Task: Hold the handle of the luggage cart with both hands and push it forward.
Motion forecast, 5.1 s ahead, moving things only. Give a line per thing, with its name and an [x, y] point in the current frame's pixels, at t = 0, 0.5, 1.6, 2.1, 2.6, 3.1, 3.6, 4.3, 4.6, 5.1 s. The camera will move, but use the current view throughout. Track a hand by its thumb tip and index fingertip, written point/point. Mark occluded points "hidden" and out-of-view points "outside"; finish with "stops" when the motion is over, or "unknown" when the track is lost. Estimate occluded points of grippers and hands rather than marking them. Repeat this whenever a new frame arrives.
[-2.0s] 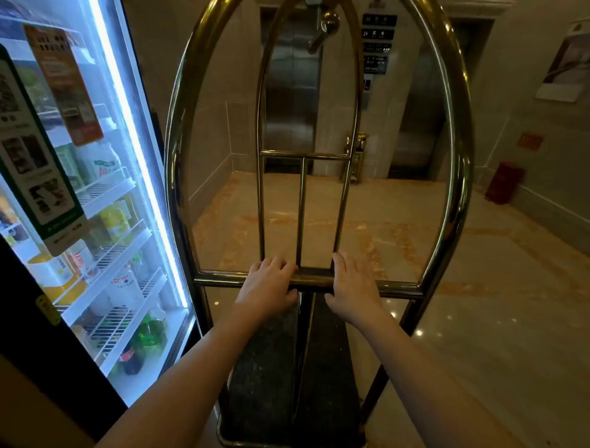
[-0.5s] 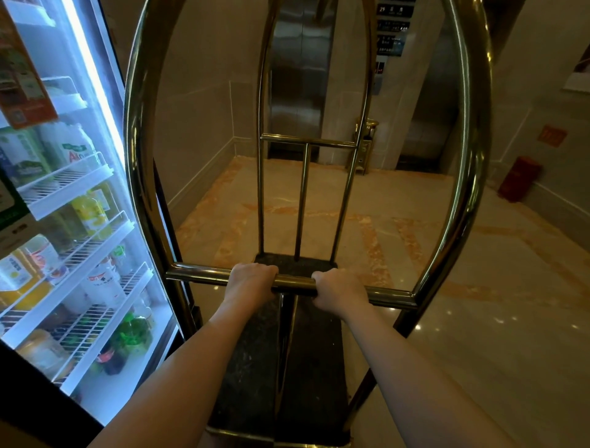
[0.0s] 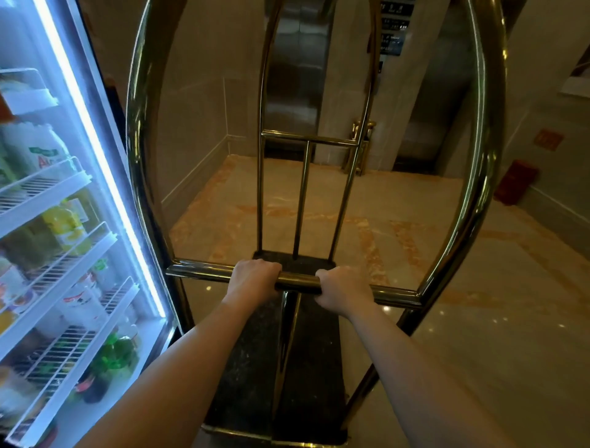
brass luggage cart: [293, 282] [316, 255] [311, 197] [310, 180] [311, 163] [311, 152] [311, 139] [310, 128] [309, 123] [307, 117]
left hand: [279, 281]/[279, 274] [304, 256]/[304, 252] [302, 201]/[302, 196] [303, 182]/[302, 178] [303, 166]/[303, 163] [304, 154]/[304, 151] [305, 141]/[304, 139] [305, 129]/[304, 127] [305, 124]/[304, 123] [303, 117]/[303, 115]
right hand: [315, 289]/[321, 288] [334, 259]/[339, 256] [322, 202]/[327, 198] [320, 183]/[324, 180] [320, 165]/[324, 162] [319, 152]/[323, 150] [318, 141]/[321, 140] [317, 130]/[318, 128] [316, 125]/[317, 124] [313, 118]/[315, 117]

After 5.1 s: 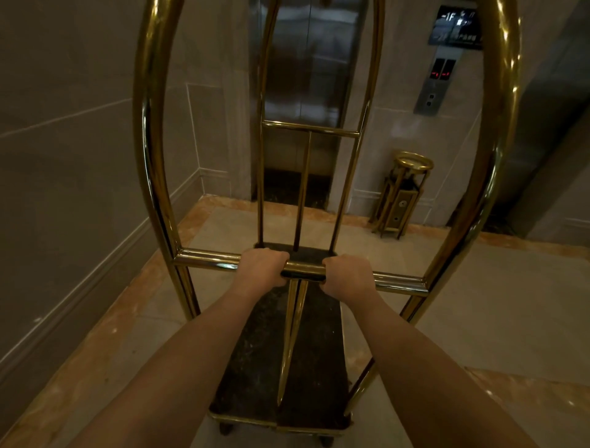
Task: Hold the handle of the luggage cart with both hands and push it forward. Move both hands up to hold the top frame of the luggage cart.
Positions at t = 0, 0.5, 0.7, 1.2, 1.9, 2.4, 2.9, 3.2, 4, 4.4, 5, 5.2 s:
brass luggage cart: [301, 271] [302, 216] [302, 201] [304, 175] [308, 153] [310, 146] [311, 144] [311, 144] [311, 134] [312, 134] [314, 124] [313, 125]
left hand: [286, 272]/[286, 262] [290, 220]/[291, 212] [292, 204]/[293, 198] [295, 177]/[296, 172] [303, 153]/[301, 150] [305, 146]/[305, 142] [305, 146]/[305, 142] [305, 146]/[304, 142] [268, 81]/[255, 66] stops
right hand: [321, 274]/[326, 271] [318, 220]/[322, 219] [317, 205]/[321, 203] [316, 177]/[318, 175] [318, 155]/[320, 154] [320, 148]/[322, 146] [321, 147]/[322, 145] [322, 148]/[322, 145] [322, 147]/[322, 143] [320, 147]/[321, 140] [371, 94]/[376, 83] [373, 98]/[386, 87]

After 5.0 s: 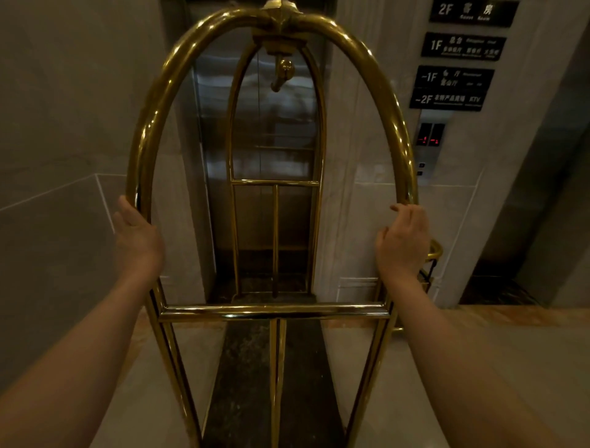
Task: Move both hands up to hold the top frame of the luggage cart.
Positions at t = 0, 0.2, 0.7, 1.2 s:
right hand: [393, 228]/[402, 208] [395, 231]/[420, 212] stops

